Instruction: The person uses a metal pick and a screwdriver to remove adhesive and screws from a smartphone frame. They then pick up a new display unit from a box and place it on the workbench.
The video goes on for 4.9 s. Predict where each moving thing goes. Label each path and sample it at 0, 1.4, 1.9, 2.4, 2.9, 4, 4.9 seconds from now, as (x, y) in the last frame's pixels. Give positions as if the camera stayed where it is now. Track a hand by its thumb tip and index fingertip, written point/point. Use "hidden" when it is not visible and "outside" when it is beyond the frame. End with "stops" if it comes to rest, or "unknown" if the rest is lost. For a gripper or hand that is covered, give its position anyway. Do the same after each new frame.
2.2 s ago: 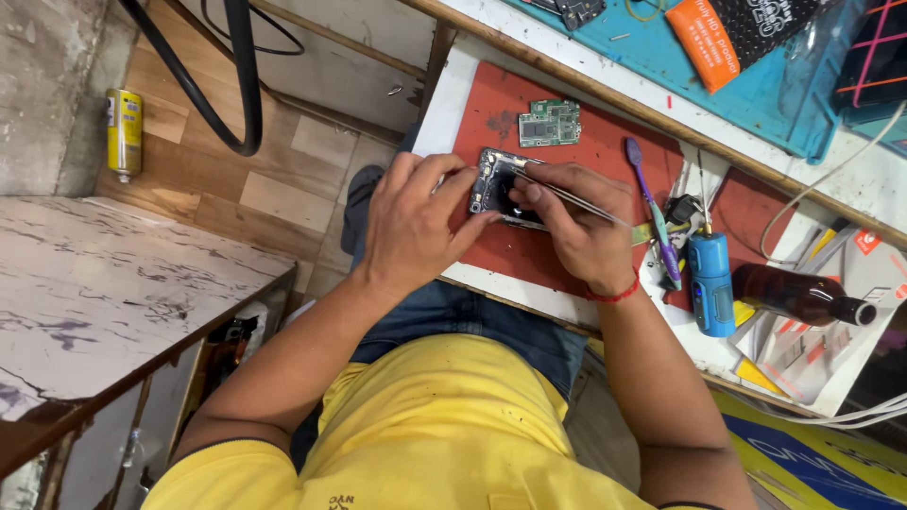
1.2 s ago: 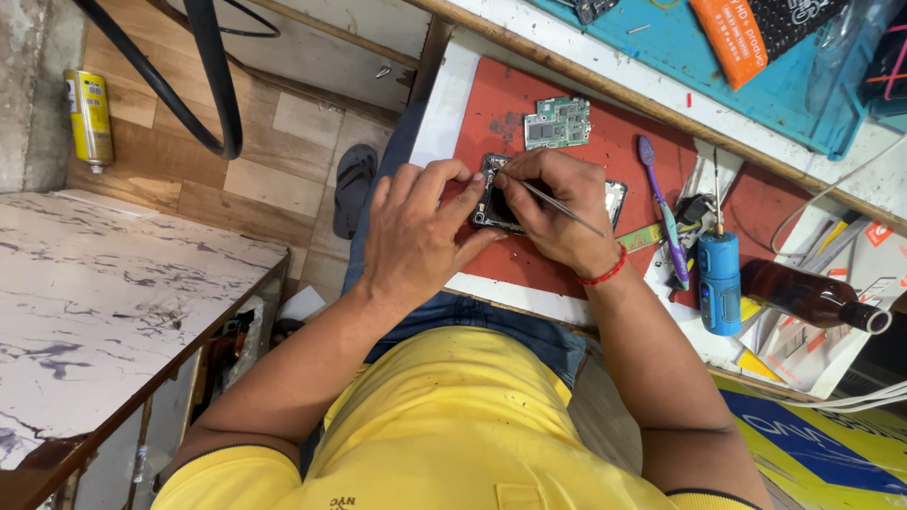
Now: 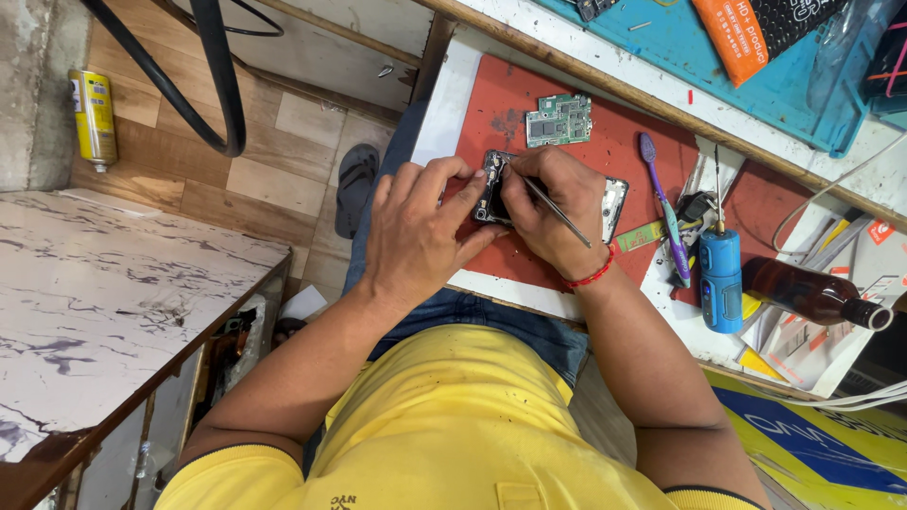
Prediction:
smartphone frame: (531, 195) (549, 211) (547, 215) (545, 206) (544, 206) (542, 212) (542, 218)
metal tweezers: (551, 207) (582, 250) (573, 247) (575, 239) (593, 233) (621, 234) (627, 266)
left hand: (495, 237)/(484, 182) (513, 268)/(502, 190) (510, 270)/(505, 192) (506, 267)/(502, 188) (510, 264)/(502, 189) (504, 265)/(493, 193) (502, 270)/(491, 199)
right hand: (509, 172)/(521, 174) (550, 219)/(561, 222) (545, 212)/(554, 218) (548, 207)/(558, 214) (572, 196)/(577, 202) (607, 191)/(611, 199) (609, 227)/(615, 235)

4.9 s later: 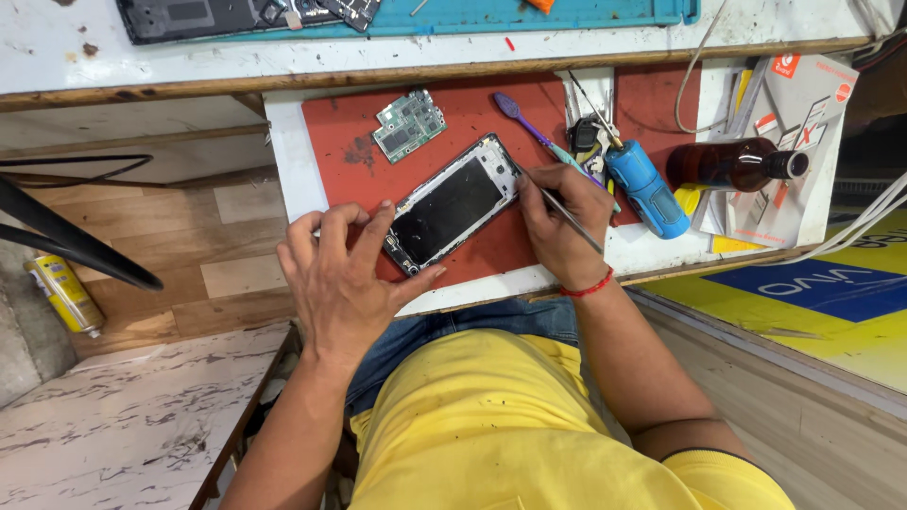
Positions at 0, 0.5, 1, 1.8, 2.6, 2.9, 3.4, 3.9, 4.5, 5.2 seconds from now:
smartphone frame: (451, 205) (447, 206) (449, 204) (442, 210) (425, 220) (438, 213) (430, 218) (453, 209) stops
metal tweezers: (561, 211) (541, 184) (491, 226) (500, 202) (443, 220) (434, 232) (460, 221) (572, 268) (569, 247) (555, 234)
right hand: (525, 180)/(534, 186) (499, 152)/(512, 157) (464, 204)/(463, 200) (450, 206)/(456, 166) (427, 186)/(429, 181) (425, 196)/(425, 189) (437, 186)/(438, 179) (536, 238)/(543, 219) (538, 221)/(548, 220) (526, 205)/(533, 205)

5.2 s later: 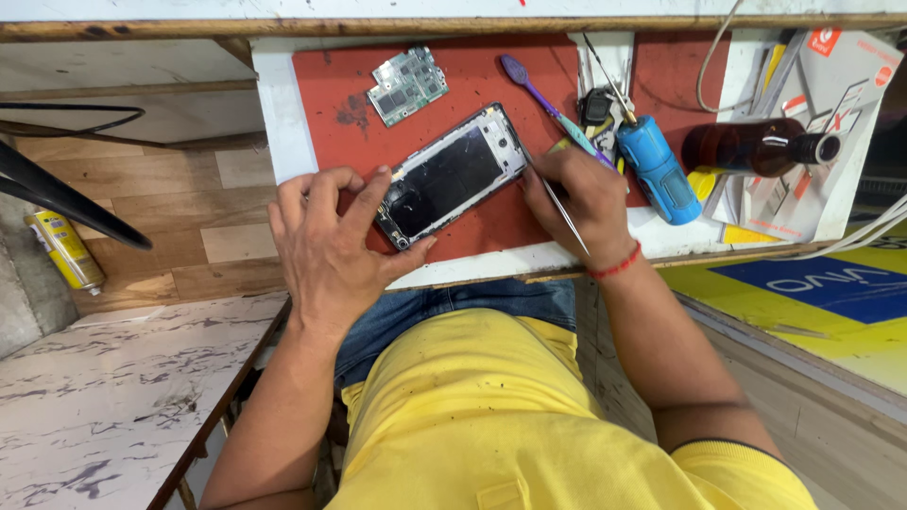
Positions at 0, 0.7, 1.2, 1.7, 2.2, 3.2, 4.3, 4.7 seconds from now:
smartphone frame: (448, 176) (447, 176) (451, 176) (462, 174) (427, 184) (410, 167) stops
metal tweezers: (558, 207) (559, 206) (568, 177) (556, 239) (521, 168) (434, 180) (429, 179) (438, 184)
left hand: (425, 249)/(384, 180) (424, 248)/(388, 180) (449, 241)/(384, 163) (430, 191)/(416, 179) (479, 253)/(472, 231) (394, 219)/(367, 183) stops
right hand: (530, 175)/(537, 175) (526, 168)/(535, 168) (537, 149)/(538, 135) (523, 220)/(533, 197) (472, 166)/(467, 151) (389, 165)/(396, 155) (384, 163)/(390, 156) (388, 158)/(394, 153)

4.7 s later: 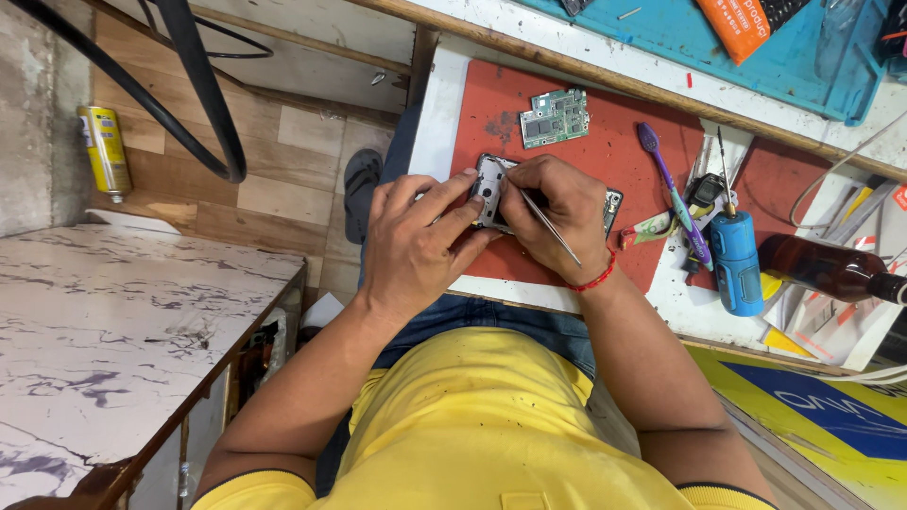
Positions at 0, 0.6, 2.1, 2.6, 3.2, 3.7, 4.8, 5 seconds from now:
smartphone frame: (522, 200) (520, 200) (536, 203) (550, 204) (551, 207) (546, 210) stops
metal tweezers: (543, 220) (532, 215) (597, 232) (542, 270) (555, 268) (548, 263) (612, 233) (594, 254)
left hand: (488, 239)/(479, 202) (488, 240)/(478, 204) (501, 247)/(499, 156) (506, 288)/(478, 214) (509, 290)/(482, 220) stops
right hand: (503, 182)/(513, 180) (497, 184)/(509, 183) (561, 186)/(571, 188) (517, 242)/(526, 240) (530, 235)/(537, 234) (525, 237)/(535, 238) (578, 201)/(584, 202) (578, 202)/(584, 204)

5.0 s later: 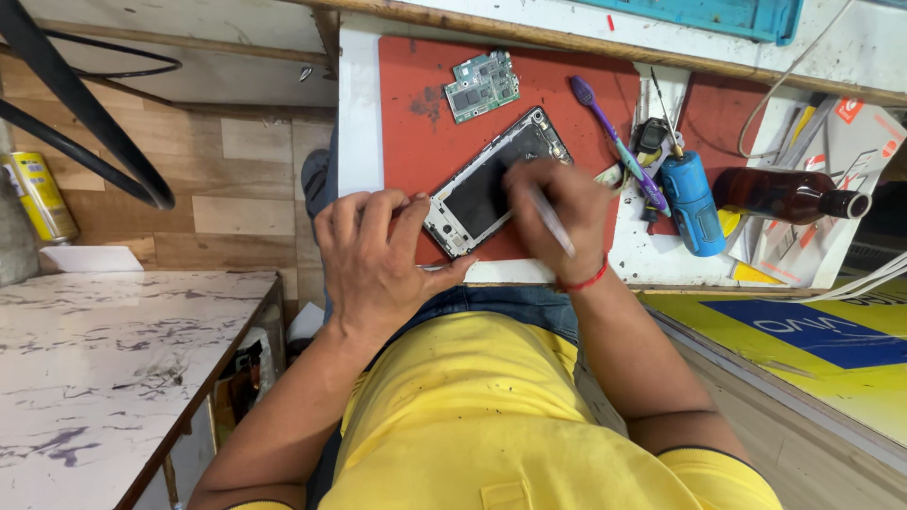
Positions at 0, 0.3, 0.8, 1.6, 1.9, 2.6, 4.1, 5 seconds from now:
smartphone frame: (492, 183) (491, 183) (488, 182) (499, 177) (495, 179) (497, 179) (523, 141) (461, 180)
metal tweezers: (548, 215) (564, 187) (576, 194) (577, 278) (564, 281) (563, 283) (639, 198) (639, 198)
left hand: (469, 262)/(423, 203) (471, 262)/(421, 204) (472, 260)/(419, 204) (491, 175)/(491, 127) (496, 155)/(493, 131) (447, 108)/(435, 128) (493, 191)/(535, 139) (389, 148)/(499, 123)
right hand: (524, 165)/(530, 166) (532, 153)/(541, 152) (551, 140)/(558, 151) (551, 251)/(560, 247) (531, 256)/(545, 251) (527, 258)/(546, 253) (443, 309)/(475, 131) (577, 214)/(570, 210)

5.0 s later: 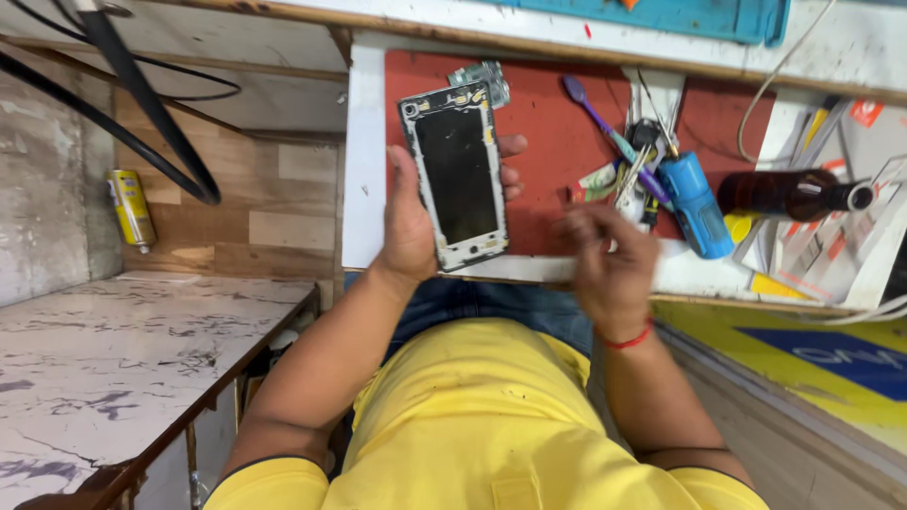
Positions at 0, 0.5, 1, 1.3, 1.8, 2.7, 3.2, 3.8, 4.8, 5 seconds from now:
smartphone frame: (455, 177) (462, 208) (477, 214) (476, 215) (478, 218) (483, 222) (483, 228) stops
blue electric rotary screwdriver: (694, 205) (693, 201) (726, 223) (654, 237) (626, 242) (617, 241) (613, 242) (617, 237) (601, 236) (596, 236)
left hand: (385, 143)/(491, 125) (402, 176)/(500, 177) (414, 182)/(504, 165) (411, 182)/(507, 171) (414, 183)/(508, 177) (440, 207)/(515, 184) (445, 217)/(516, 191) (444, 218)/(518, 199) (458, 228)/(516, 195) (461, 227)/(517, 194)
right hand: (578, 218)/(571, 214) (654, 226)/(688, 208) (698, 243)/(736, 209) (640, 244)/(654, 197) (606, 253)/(628, 207) (602, 256)/(618, 211) (597, 254)/(612, 208) (599, 250)/(610, 204) (580, 245)/(597, 203) (577, 249)/(591, 208)

